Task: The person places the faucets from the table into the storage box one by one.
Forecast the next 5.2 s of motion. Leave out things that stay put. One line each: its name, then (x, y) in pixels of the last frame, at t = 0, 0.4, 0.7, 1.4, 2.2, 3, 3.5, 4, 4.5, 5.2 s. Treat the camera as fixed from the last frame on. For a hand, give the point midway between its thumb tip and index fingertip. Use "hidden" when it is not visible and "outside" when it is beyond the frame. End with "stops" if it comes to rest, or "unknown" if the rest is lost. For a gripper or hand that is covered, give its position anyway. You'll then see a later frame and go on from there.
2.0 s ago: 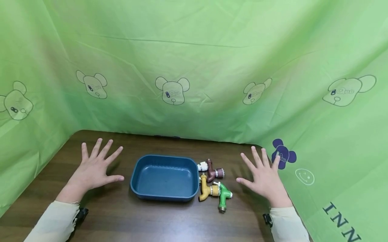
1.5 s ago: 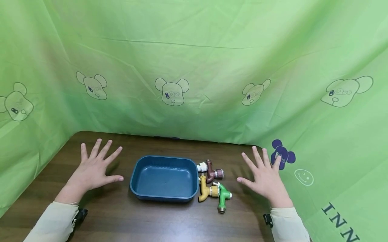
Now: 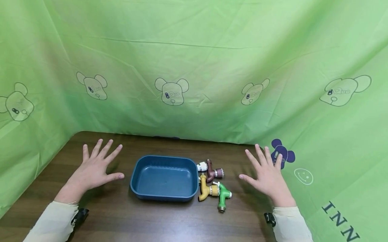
left hand: (132, 159) (133, 158) (133, 158) (132, 158) (133, 156) (134, 155) (136, 154) (137, 155) (141, 156) (143, 159)

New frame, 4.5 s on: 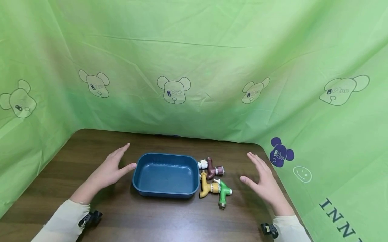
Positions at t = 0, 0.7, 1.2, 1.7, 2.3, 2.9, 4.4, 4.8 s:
left hand: (143, 153) (145, 156) (145, 157) (146, 158) (146, 162) (148, 164) (151, 167) (150, 167)
right hand: (255, 166) (254, 167) (251, 169) (248, 173) (248, 174) (245, 177) (240, 185) (242, 187)

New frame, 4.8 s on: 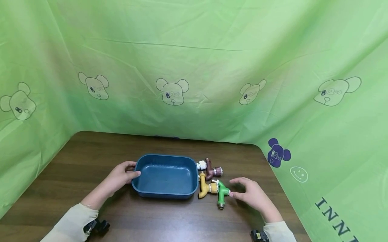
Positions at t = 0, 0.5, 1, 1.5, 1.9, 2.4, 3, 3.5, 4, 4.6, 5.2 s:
green faucet: (222, 192) (222, 192) (222, 192) (222, 192) (222, 192) (222, 192) (222, 192) (222, 192) (223, 191) (224, 187) (224, 180)

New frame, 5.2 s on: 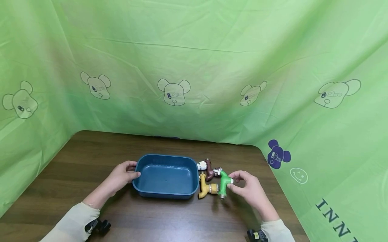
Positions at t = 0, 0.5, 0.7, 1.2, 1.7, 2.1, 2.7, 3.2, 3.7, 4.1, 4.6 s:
green faucet: (224, 181) (221, 173) (219, 171) (214, 169) (212, 169) (210, 170) (204, 166) (200, 162) (196, 159) (192, 160) (186, 158)
right hand: (239, 182) (236, 174) (234, 171) (229, 170) (227, 170) (224, 170) (219, 166) (215, 162) (211, 159) (208, 160) (201, 158)

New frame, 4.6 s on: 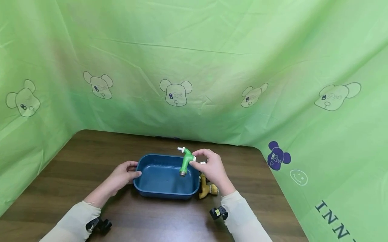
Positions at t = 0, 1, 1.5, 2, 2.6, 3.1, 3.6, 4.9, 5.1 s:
green faucet: (187, 159) (176, 158) (171, 159) (168, 160) (163, 165) (161, 167) (158, 167) (154, 168) (152, 168)
right hand: (202, 159) (191, 158) (186, 159) (182, 160) (178, 164) (175, 166) (172, 165) (168, 166) (166, 167)

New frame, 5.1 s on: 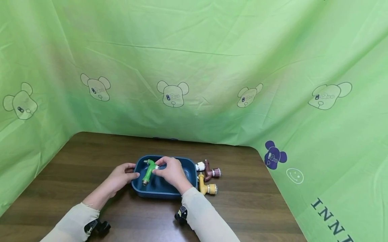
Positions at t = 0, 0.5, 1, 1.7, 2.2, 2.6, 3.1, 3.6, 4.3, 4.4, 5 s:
green faucet: (150, 169) (148, 170) (147, 172) (147, 175) stops
right hand: (164, 167) (162, 169) (161, 171) (160, 173) (160, 175) stops

